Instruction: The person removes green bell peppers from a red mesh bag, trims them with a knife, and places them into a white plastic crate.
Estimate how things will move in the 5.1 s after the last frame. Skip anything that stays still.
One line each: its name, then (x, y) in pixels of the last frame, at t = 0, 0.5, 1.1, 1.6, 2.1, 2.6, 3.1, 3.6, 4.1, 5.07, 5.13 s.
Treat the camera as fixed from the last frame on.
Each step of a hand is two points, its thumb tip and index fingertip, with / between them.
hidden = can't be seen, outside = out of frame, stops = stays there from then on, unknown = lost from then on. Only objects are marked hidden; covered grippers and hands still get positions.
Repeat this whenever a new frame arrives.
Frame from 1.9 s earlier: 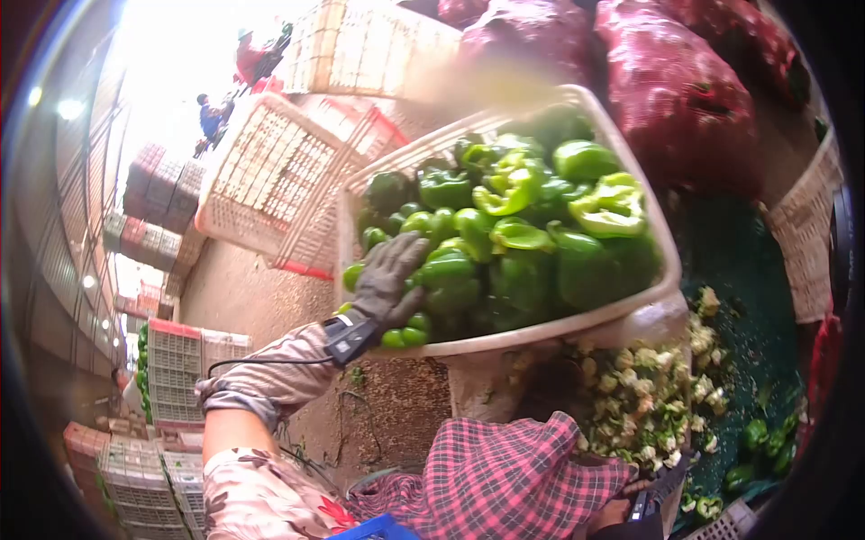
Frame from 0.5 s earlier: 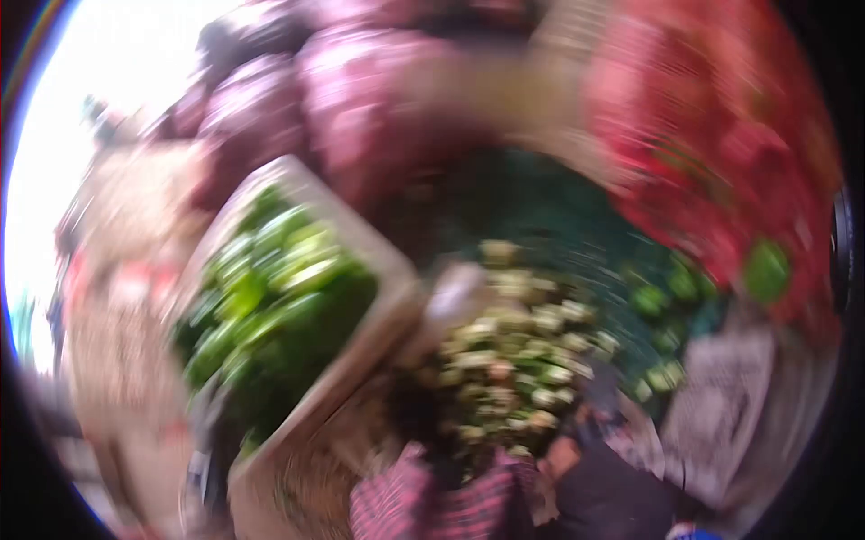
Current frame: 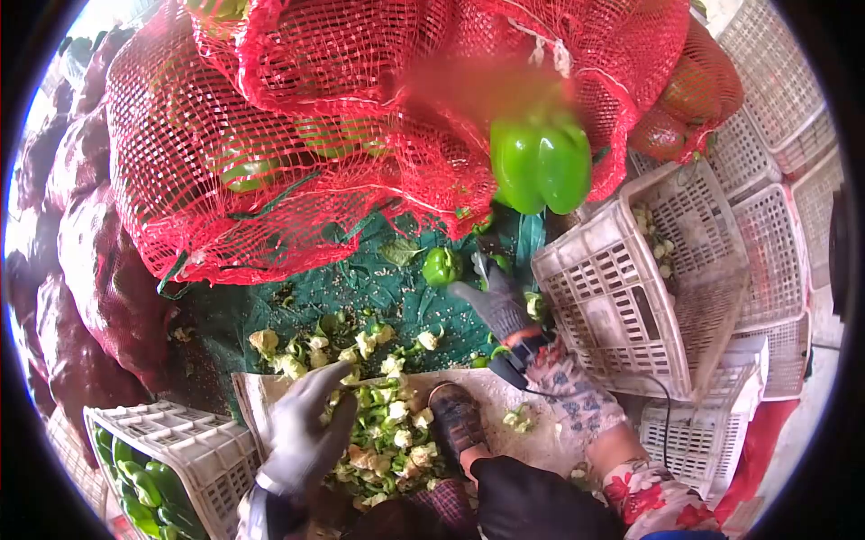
small curved knife: hidden (402, 339) (339, 410) (343, 408) (348, 406) (352, 403) (368, 421) (379, 397) (364, 413) hidden hidden
green bell pepper: (441, 266) (397, 364) (322, 406) (301, 411) (365, 431) (363, 441) (373, 455) (337, 427) (353, 408) (152, 539) hidden
left hand: (346, 404)/(342, 374) (399, 398)/(354, 340) (323, 424)/(288, 392) (263, 425)/(272, 389) (360, 452)/(351, 420) (318, 427)/(339, 415) (336, 451)/(357, 433) (327, 445)/(321, 425) (333, 443)/(316, 405) unknown
right hand: (464, 283)/(479, 256) (394, 374)/(391, 331) (359, 426)/(339, 408) (354, 411)/(339, 377) (368, 465)/(341, 408) (360, 461)/(350, 411) (365, 466)/(350, 420) (357, 435)/(354, 417) (358, 443)/(350, 407) (327, 482)/(315, 449) (330, 475)/(317, 439)

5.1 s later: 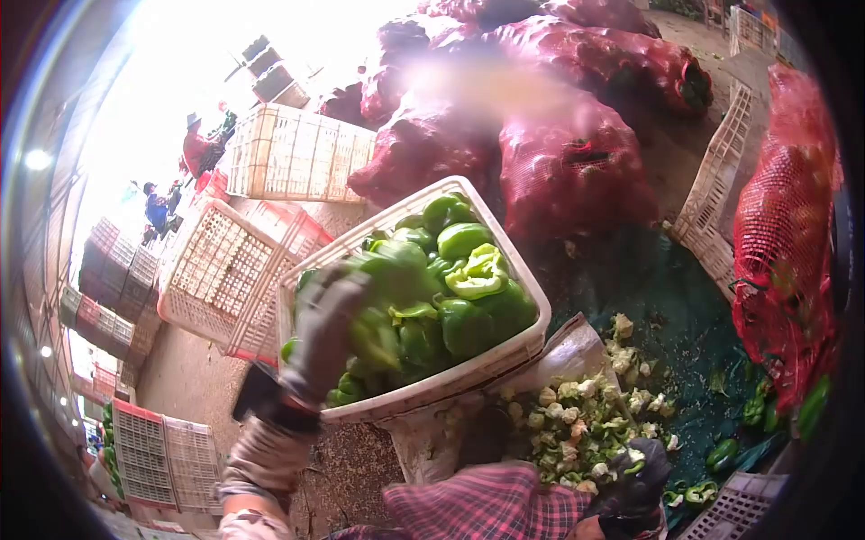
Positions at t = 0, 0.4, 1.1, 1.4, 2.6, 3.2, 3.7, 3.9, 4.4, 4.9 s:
small curved knife: hidden hidden (687, 409) hidden hidden (658, 442) (656, 454) (656, 459) (655, 469) (693, 458)
broken green pepper piece: (701, 493) (701, 493) (701, 493) (701, 493) (697, 489) (660, 418) (638, 417) (635, 396) (437, 208) hidden
left hand: (367, 288)/(374, 279) (320, 287)/(311, 278) (640, 392)/(638, 356) (691, 400)/(697, 409) (650, 472)/(647, 474) (665, 402)/(665, 395) (638, 391)/(652, 406) (625, 362)/(650, 377) (438, 220)/(423, 190) (485, 258)/(481, 225)
right hand: (607, 440)/(626, 416) (595, 448)/(625, 417) (661, 416)/(683, 390) (665, 416)/(704, 396) (695, 494)/(703, 489) (631, 443)/(652, 427) (660, 443)/(667, 431) (663, 450)/(666, 441) (584, 482)/(583, 476) (681, 464)/(679, 460)

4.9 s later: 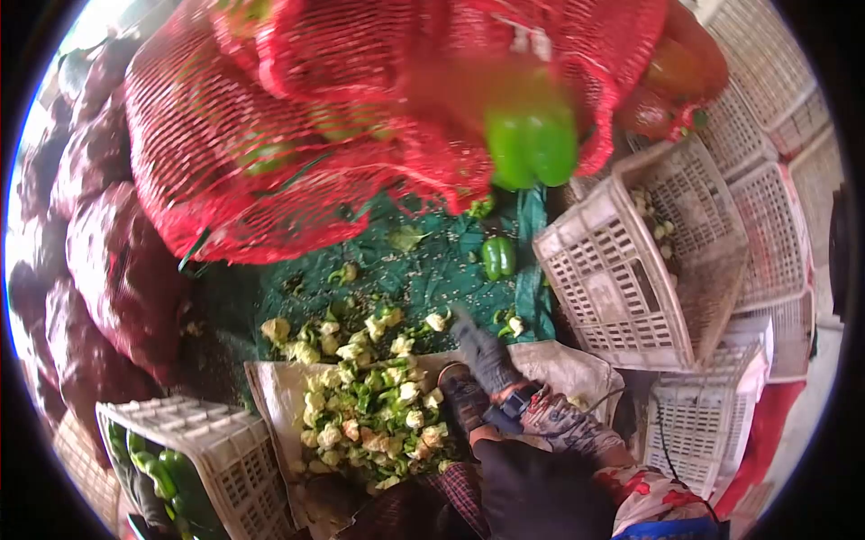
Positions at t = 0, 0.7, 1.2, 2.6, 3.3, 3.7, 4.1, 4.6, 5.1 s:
small curved knife: (461, 317) (404, 316) (338, 389) hidden (329, 396) (343, 409) (337, 438) hidden hidden
small green bell pepper: (499, 256) (404, 348) (346, 381) (395, 422) (358, 399) (395, 428) (344, 422) (355, 421) (407, 432)
left hand: (143, 460)/(121, 442) (390, 373)/(342, 322) (313, 404)/(278, 370) (351, 439)/(343, 412) (318, 433)/(306, 402) (381, 463)/(340, 418) (262, 429)/(304, 405) (296, 414)/(329, 401) (325, 428)/(351, 423)
right hand: (457, 338)/(453, 332) (389, 382)/(388, 309) (355, 414)/(348, 403) (361, 462)/(334, 408) (335, 444)/(336, 410) (343, 431)/(347, 440) (351, 467)/(340, 451) (373, 378)/(365, 353) (387, 442)/(369, 443)

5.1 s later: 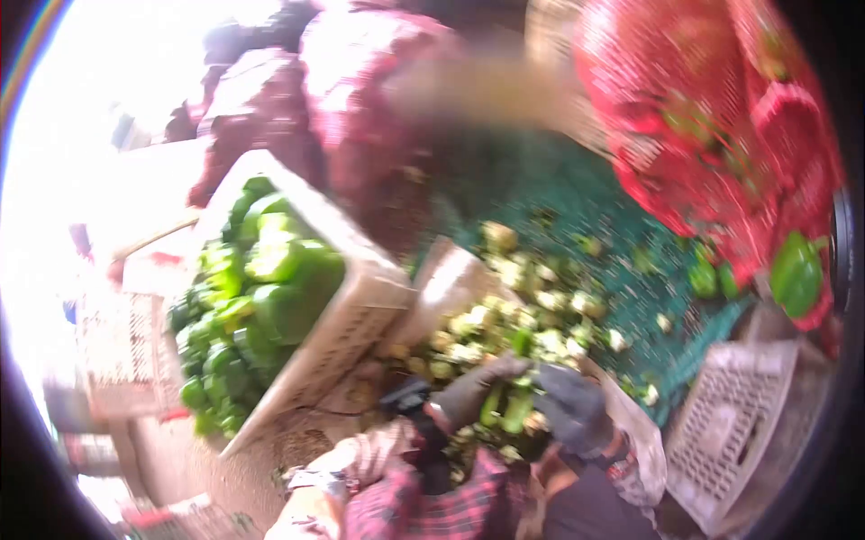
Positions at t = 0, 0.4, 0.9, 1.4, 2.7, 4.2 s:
small curved knife: hidden hidden hidden (675, 359) (556, 351) (615, 327)
small green bell pepper: (511, 402) (143, 350) hidden hidden hidden hidden
lobed green bell pepper: (703, 279) (703, 279) (703, 279) hidden (542, 335) (516, 357)
left hand: (523, 352)/(538, 364) (132, 353)/(130, 327) (193, 329)/(176, 317) (282, 275)/(259, 241) (549, 300)/(558, 291) (531, 328)/(557, 333)
right hand: (544, 402)/(536, 392) (576, 374)/(578, 359) (587, 376)/(583, 371) (706, 288)/(719, 289) (560, 375)/(563, 367) (611, 348)/(586, 343)

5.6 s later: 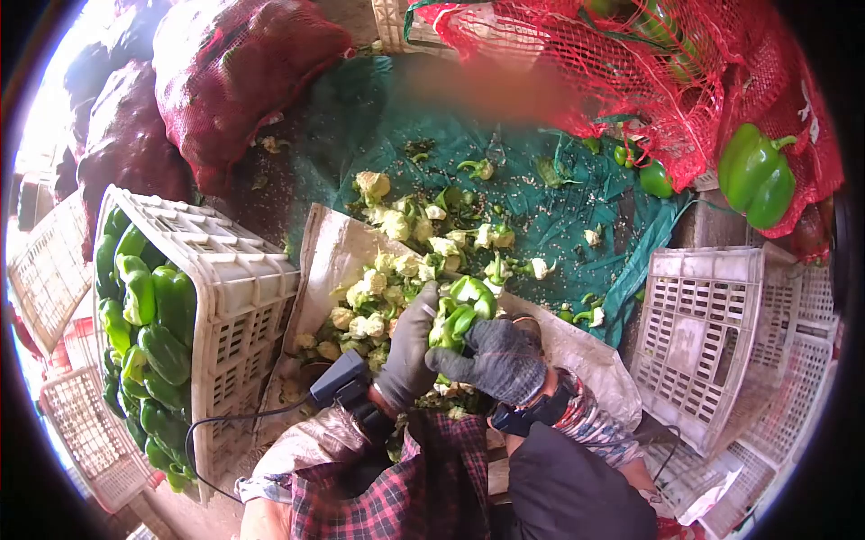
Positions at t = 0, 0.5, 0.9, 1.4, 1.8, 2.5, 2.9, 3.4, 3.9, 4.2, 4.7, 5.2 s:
small curved knife: hidden (487, 286) hidden hidden hidden hidden (561, 250) (573, 261) (585, 271) (493, 215) (344, 303) (405, 302)
lobed green bell pepper: (462, 313) (457, 294) (447, 332) (364, 339) (93, 332) hidden hidden hidden hidden hidden hidden hidden
large green bell pepper: (655, 180) (655, 180) (655, 180) (655, 180) hidden hidden hidden hidden (567, 213) (420, 240) (305, 280) (274, 260)
left hand: (430, 296)/(461, 302) (438, 294)/(440, 290) (446, 314)/(453, 297) (373, 381)/(364, 332) (106, 338)/(97, 334) (426, 316)/(436, 299) (527, 318)/(519, 314) (416, 260)/(421, 255) (429, 315)/(365, 226) (403, 294)/(369, 210) (339, 332)/(259, 267) (229, 292)/(235, 238)
right hand: (434, 362)/(452, 348) (458, 339)/(479, 298) (454, 354)/(445, 332) (432, 448)/(421, 380) (462, 362)/(489, 292) (448, 336)/(437, 297) (553, 252)/(522, 250) (662, 207)/(674, 196) (599, 231)/(584, 220) (443, 299)/(454, 213) (353, 360)/(357, 341) (438, 352)/(439, 338)

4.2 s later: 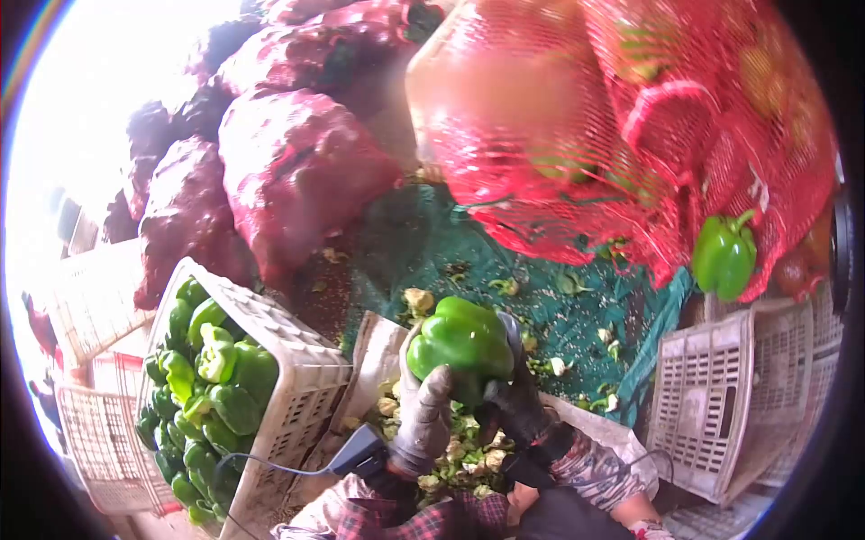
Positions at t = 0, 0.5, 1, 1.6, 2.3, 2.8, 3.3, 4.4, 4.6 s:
small curved knife: (510, 328) (406, 384) (448, 386) (492, 386) (212, 389) (184, 378) hidden hidden hidden
large green bell pepper: (459, 346) (352, 373) (350, 354) (454, 418) (176, 475) (162, 512) hidden (133, 502) (99, 406)
green pepper half: hidden hidden hidden hidden (291, 423) (217, 399) hidden (246, 406) (246, 406)
pale pepper core: hidden hidden hidden hidden hidden hidden hidden (163, 527) outside
left hand: (450, 376)/(424, 324) (403, 402)/(347, 356) (331, 369)/(328, 334) (472, 449)/(458, 393) (168, 469)/(192, 420) (166, 515)/(170, 482) outside/(127, 484) (139, 477)/(152, 453) (87, 399)/(102, 360)
right hand: (474, 384)/(483, 326) (410, 422)/(412, 411) (469, 426)/(470, 418) (461, 460)/(476, 391) (261, 499)/(211, 405) (204, 443)/(183, 382) (164, 529)/(166, 490) outside/(140, 511) (249, 533)/(225, 508)

